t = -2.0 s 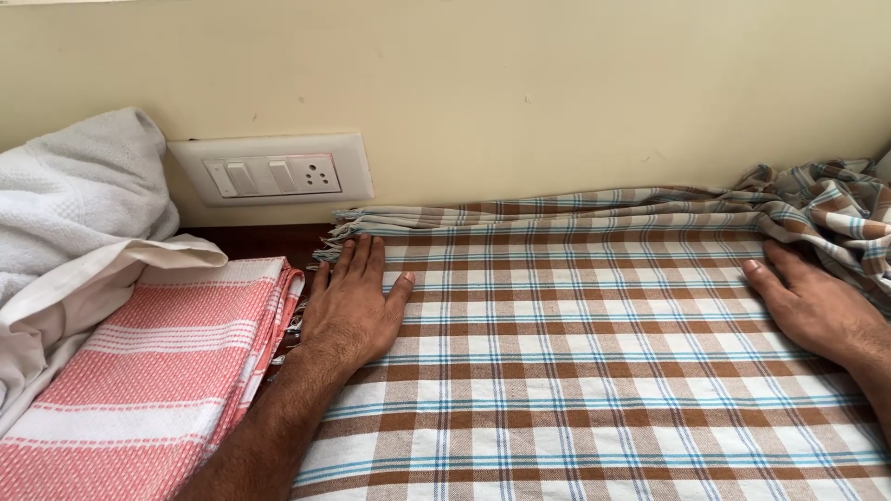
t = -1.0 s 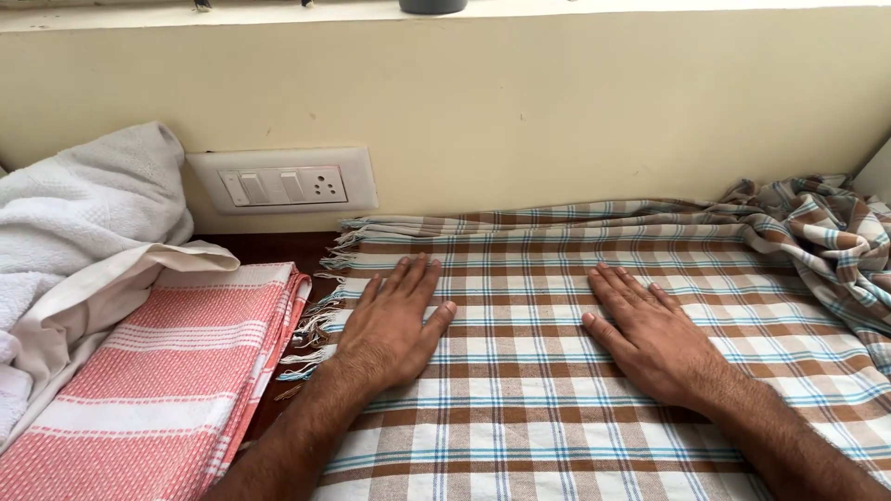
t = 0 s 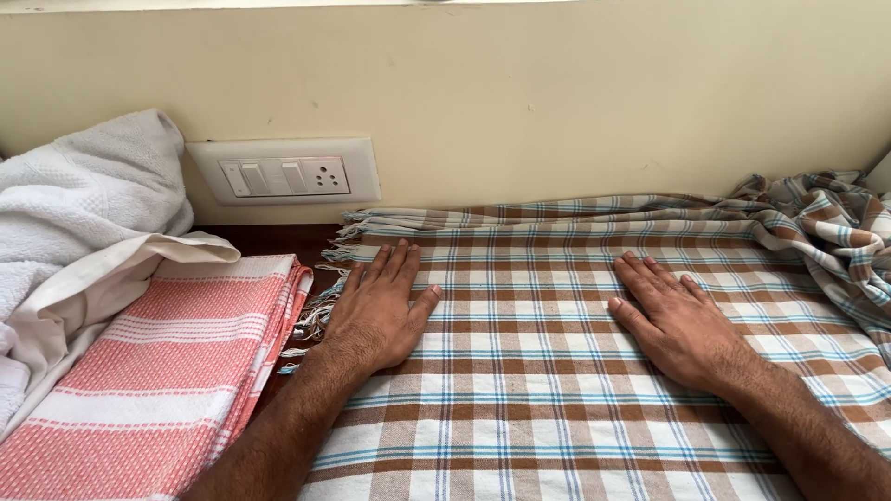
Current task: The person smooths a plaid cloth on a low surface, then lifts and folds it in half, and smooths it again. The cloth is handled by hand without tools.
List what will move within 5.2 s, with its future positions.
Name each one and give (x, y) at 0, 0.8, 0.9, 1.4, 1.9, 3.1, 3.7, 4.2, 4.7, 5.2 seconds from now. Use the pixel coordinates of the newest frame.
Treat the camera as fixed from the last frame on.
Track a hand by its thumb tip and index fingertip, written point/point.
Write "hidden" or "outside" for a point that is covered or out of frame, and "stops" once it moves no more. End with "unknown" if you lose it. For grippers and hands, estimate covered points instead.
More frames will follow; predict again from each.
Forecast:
left hand: (435, 291)/(411, 249) (435, 290)/(411, 248) (433, 287)/(410, 247) (419, 274)/(401, 237) (418, 263)/(399, 229) (443, 293)/(429, 249) (391, 279)/(367, 244) (392, 278)/(366, 243) (392, 280)/(367, 242) (478, 316)/(473, 271)
right hand: (617, 306)/(626, 263) (659, 291)/(667, 254) (668, 287)/(678, 253) (718, 270)/(739, 238) (707, 255)/(725, 227) (572, 316)/(581, 269) (582, 317)/(590, 270) (628, 297)/(639, 257) (635, 288)/(649, 252) (570, 323)/(562, 274)

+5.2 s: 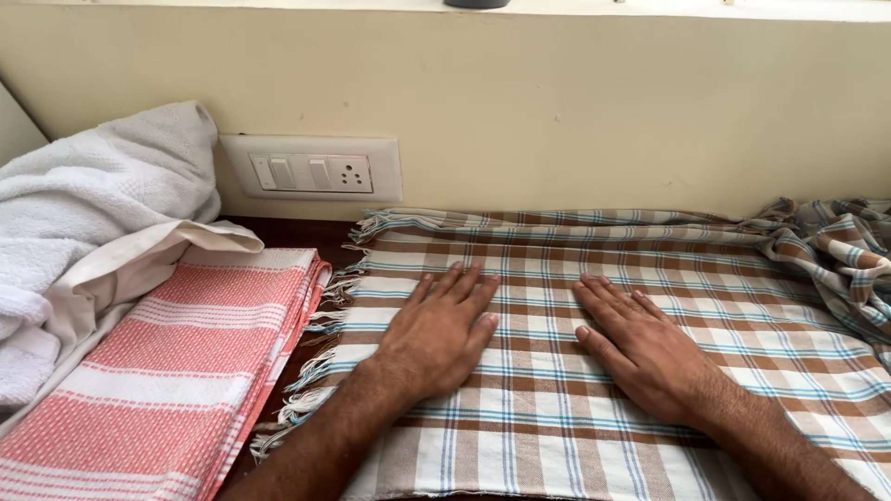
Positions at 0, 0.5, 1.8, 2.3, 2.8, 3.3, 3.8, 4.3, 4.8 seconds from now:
left hand: (495, 320)/(492, 276) (461, 304)/(440, 261) (433, 290)/(405, 250) (430, 290)/(403, 250) (430, 290)/(402, 249) (430, 291)/(402, 250) (431, 290)/(402, 249) (430, 289)/(403, 248) (482, 299)/(478, 260)
right hand: (586, 333)/(580, 284) (611, 325)/(617, 282) (654, 310)/(661, 271) (671, 305)/(679, 270) (684, 303)/(695, 268) (700, 298)/(716, 268) (710, 295)/(730, 268) (734, 287)/(760, 273) (609, 305)/(609, 267)

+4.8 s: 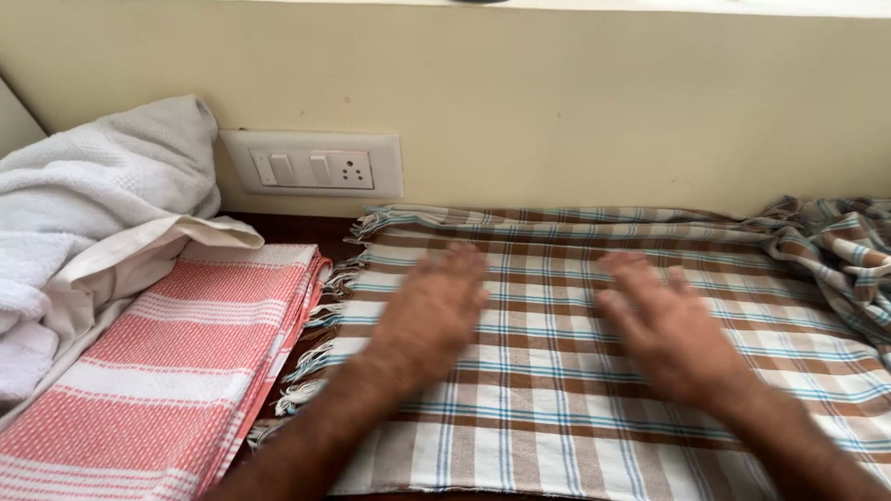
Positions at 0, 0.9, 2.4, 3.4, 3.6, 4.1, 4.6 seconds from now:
left hand: (483, 293)/(480, 255) (442, 290)/(417, 250) (482, 316)/(464, 270) (471, 306)/(444, 261) (529, 341)/(514, 290) (468, 305)/(454, 262) (445, 289)/(429, 250)
right hand: (610, 301)/(611, 263) (608, 320)/(622, 276) (570, 341)/(575, 288) (599, 327)/(610, 278) (566, 349)/(565, 294) (604, 324)/(612, 277) (630, 309)/(642, 269)

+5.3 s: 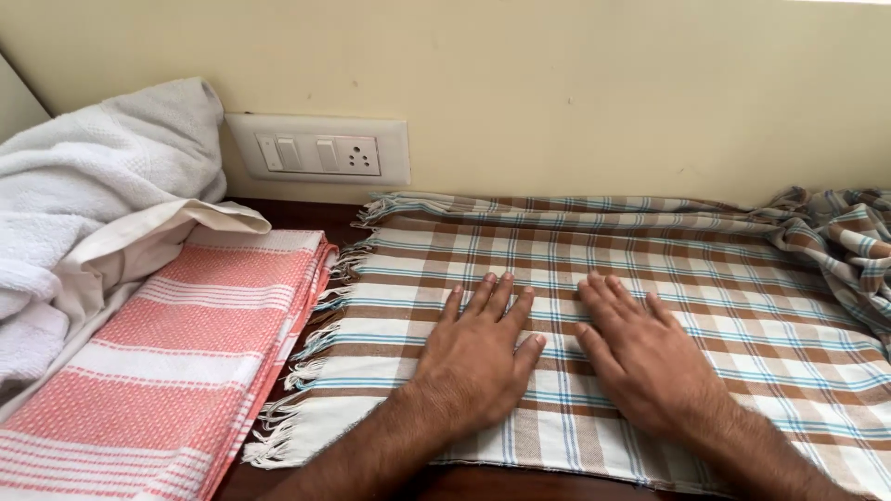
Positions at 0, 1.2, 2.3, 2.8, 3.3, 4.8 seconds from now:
left hand: (539, 336)/(523, 286) (445, 287)/(427, 248) (421, 271)/(388, 235) (424, 271)/(392, 234) (530, 318)/(515, 273) (426, 340)/(395, 285)
right hand: (584, 333)/(591, 285) (619, 322)/(620, 278) (626, 317)/(631, 277) (633, 312)/(646, 273) (605, 323)/(609, 271) (626, 362)/(638, 306)

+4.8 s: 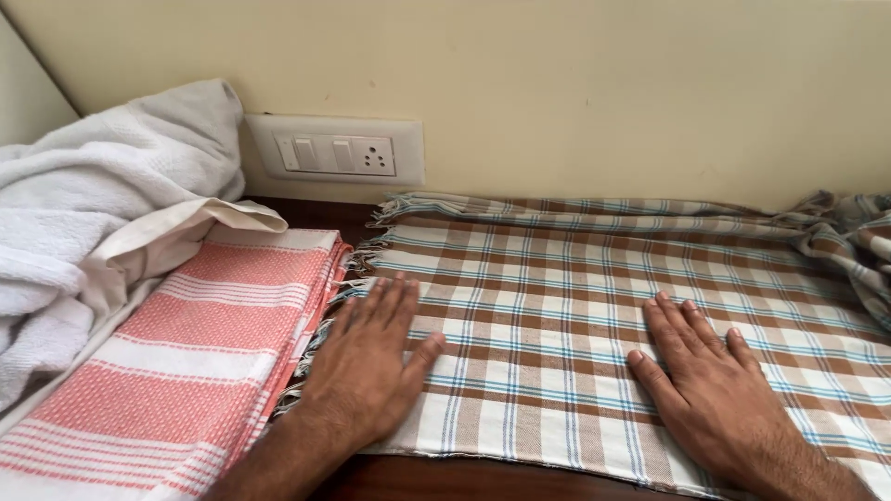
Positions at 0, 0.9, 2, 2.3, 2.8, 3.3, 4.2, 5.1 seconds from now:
left hand: (441, 338)/(410, 283) (508, 432)/(499, 338) (424, 339)/(395, 280) (502, 389)/(501, 320) (477, 401)/(471, 319) (430, 341)/(411, 285) (423, 334)/(408, 282) (433, 342)/(426, 289)
right hand: (642, 365)/(654, 308) (574, 407)/(569, 331) (605, 418)/(602, 338) (565, 438)/(550, 356) (580, 456)/(560, 364) (635, 431)/(616, 365) (683, 386)/(697, 325) (659, 391)/(670, 323)

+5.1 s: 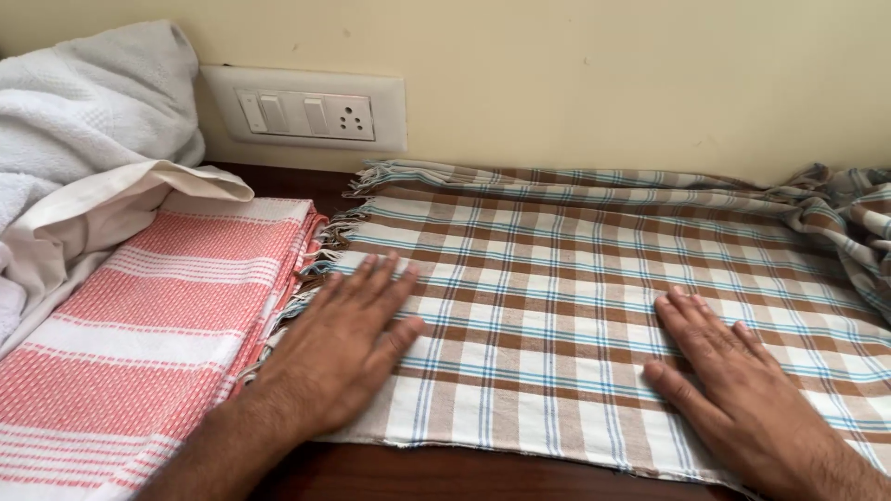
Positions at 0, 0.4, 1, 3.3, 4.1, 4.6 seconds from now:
brown, white and blue plaid cloth: (608, 306) (608, 306) (608, 306) (711, 346) (622, 320) (632, 323)
left hand: (422, 325)/(414, 267) (393, 307)/(365, 248) (505, 479)/(478, 377) (301, 230)/(243, 124) (471, 349)/(456, 362) (387, 289)/(409, 296)
right hand: (656, 372)/(667, 301) (685, 365)/(704, 302) (705, 366)/(689, 339) outside (551, 350)/(578, 319) (562, 335)/(572, 330)

